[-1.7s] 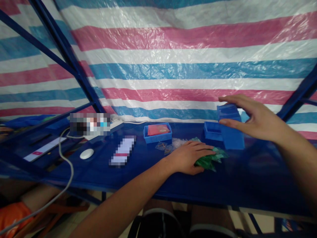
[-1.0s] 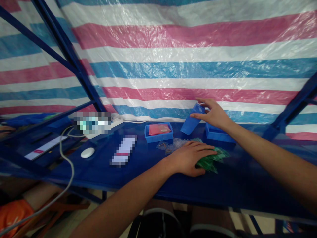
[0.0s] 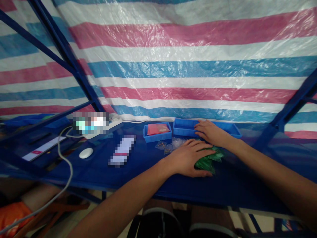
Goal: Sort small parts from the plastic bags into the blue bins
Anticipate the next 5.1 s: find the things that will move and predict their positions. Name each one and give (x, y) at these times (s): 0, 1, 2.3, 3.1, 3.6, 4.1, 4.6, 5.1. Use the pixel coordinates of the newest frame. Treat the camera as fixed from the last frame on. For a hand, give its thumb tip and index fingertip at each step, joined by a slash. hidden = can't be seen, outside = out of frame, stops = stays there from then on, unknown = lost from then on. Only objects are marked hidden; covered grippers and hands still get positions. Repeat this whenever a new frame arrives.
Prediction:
stack of red plastic bags: (158, 129) (158, 129) (162, 128) (147, 124) (147, 151) (158, 156) (172, 160) (172, 160)
left hand: (212, 177)/(219, 153) (214, 169)/(211, 138) (169, 129)/(155, 117) (151, 127)/(140, 119) (150, 155)/(136, 145) (158, 151)/(147, 144) (157, 142)/(152, 137) (177, 132)/(181, 127)
right hand: (197, 133)/(193, 134) (204, 131)/(197, 131) (203, 134)/(197, 133) (203, 134)/(198, 133) (203, 134)/(198, 133) (203, 135)/(198, 133) (205, 132)/(198, 129) (209, 132)/(201, 127)

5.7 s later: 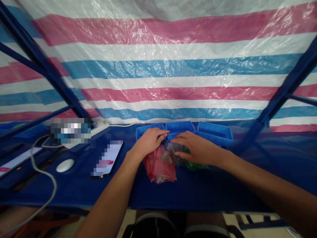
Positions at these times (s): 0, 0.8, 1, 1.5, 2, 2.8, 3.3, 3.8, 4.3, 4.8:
small clear parts bag: hidden (180, 137) (182, 135) (183, 136) (182, 136) (185, 130) (183, 130) (185, 129) (182, 129) (170, 127)
left hand: (166, 135)/(171, 132) (175, 136)/(183, 128) (179, 140)/(184, 124) (182, 140)/(185, 135) (179, 139)/(183, 131) (182, 137)/(187, 135) (184, 138)/(185, 127) (183, 139)/(186, 133) (180, 134)/(182, 121) (171, 127)/(174, 124)
right hand: (178, 153)/(172, 144) (182, 136)/(180, 130) (182, 137)/(184, 129) (184, 137)/(185, 130) (182, 140)/(184, 133) (187, 132)/(186, 125) (186, 132)/(185, 132) (189, 129)/(186, 130) (185, 132)/(186, 134) (183, 135)/(180, 131)

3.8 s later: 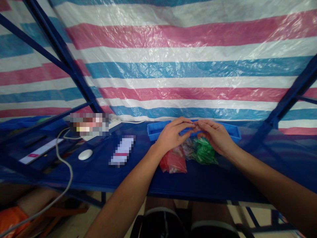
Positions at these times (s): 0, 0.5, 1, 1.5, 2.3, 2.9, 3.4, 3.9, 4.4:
small clear parts bag: (195, 124) (192, 125) (181, 122) hidden hidden hidden hidden hidden hidden
single red parts bag: hidden hidden hidden (176, 159) (192, 124) (190, 131) (195, 122) (193, 121) (199, 121)
left hand: (193, 133)/(196, 128) (190, 129)/(192, 117) (182, 122)/(184, 120) (182, 123)/(183, 121) (188, 124)/(185, 122) (188, 127)/(187, 121) (196, 135)/(194, 126) (189, 125)/(189, 124) (198, 135)/(197, 126)
right hand: (199, 124)/(196, 125) (196, 127)/(195, 129) (192, 130)/(189, 126) (180, 166)/(173, 157) (197, 125)/(195, 124) (192, 132)/(193, 128) (198, 125)/(201, 125) (197, 125)/(199, 118) (198, 125)/(198, 126)

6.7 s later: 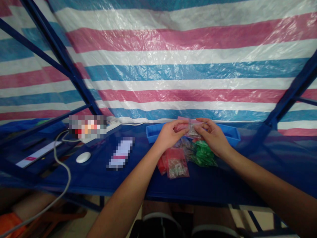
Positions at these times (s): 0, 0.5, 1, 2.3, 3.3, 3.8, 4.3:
single red parts bag: (189, 127) (161, 125) (161, 129) hidden (156, 132) stops
small clear parts bag: hidden hidden hidden (183, 143) (190, 130) (191, 131) (191, 134)
left hand: (189, 130)/(189, 123) (159, 125)/(159, 120) (162, 125)/(158, 125) (173, 123)/(170, 127) (190, 130)/(190, 123) (190, 130)/(189, 122) (189, 137)/(191, 124)
right hand: (196, 127)/(197, 121) (197, 125)/(197, 120) (195, 127)/(195, 122) (188, 146)/(183, 145) (192, 132)/(193, 128) (192, 132)/(194, 127) (192, 135)/(192, 128)

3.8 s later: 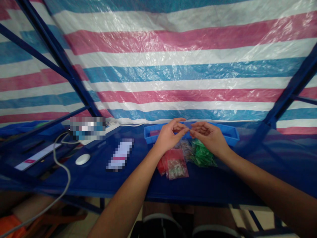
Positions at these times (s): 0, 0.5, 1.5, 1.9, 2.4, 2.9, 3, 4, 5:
left hand: (189, 131)/(187, 122) (188, 137)/(190, 124) (186, 131)/(189, 123) (187, 128)/(189, 125) (185, 133)/(191, 124) (191, 134)/(194, 131) (191, 132)/(193, 131) (192, 137)/(195, 131) (184, 134)/(194, 129)
right hand: (191, 132)/(193, 128) (190, 135)/(191, 128) (190, 135)/(188, 126) (190, 135)/(186, 130) (194, 127)/(192, 132) (193, 128)/(190, 133) (194, 127)/(189, 130) (194, 130)/(194, 122) (195, 129)/(192, 123)

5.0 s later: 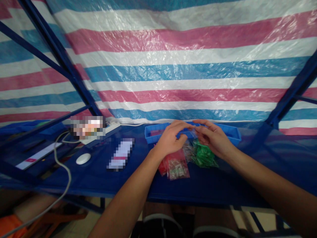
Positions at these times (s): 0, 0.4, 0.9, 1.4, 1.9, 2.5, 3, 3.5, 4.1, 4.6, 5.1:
blue plastic bin: (189, 132) (189, 132) (189, 132) (189, 132) (194, 124) (190, 128) (187, 128) stops
small clear parts bag: (193, 129) (192, 126) (203, 113) (201, 121) (188, 128) hidden hidden hidden hidden hidden hidden
left hand: (186, 135)/(196, 130) (191, 129)/(190, 129) (193, 145)/(191, 139) (187, 141)/(190, 139) (178, 133)/(181, 132) (179, 134)/(181, 132) (178, 133)/(181, 132) (181, 132)/(180, 133) (192, 136)/(193, 129) (193, 137)/(196, 126) (195, 139)/(199, 130)
right hand: (196, 129)/(194, 123) (197, 126)/(193, 129) (206, 112)/(206, 113) (206, 123)/(201, 122) (210, 120)/(206, 118) (204, 127)/(203, 124) (202, 136)/(198, 126) (201, 151)/(196, 137) (199, 134)/(196, 132) (195, 135)/(193, 132) (197, 132)/(197, 125)

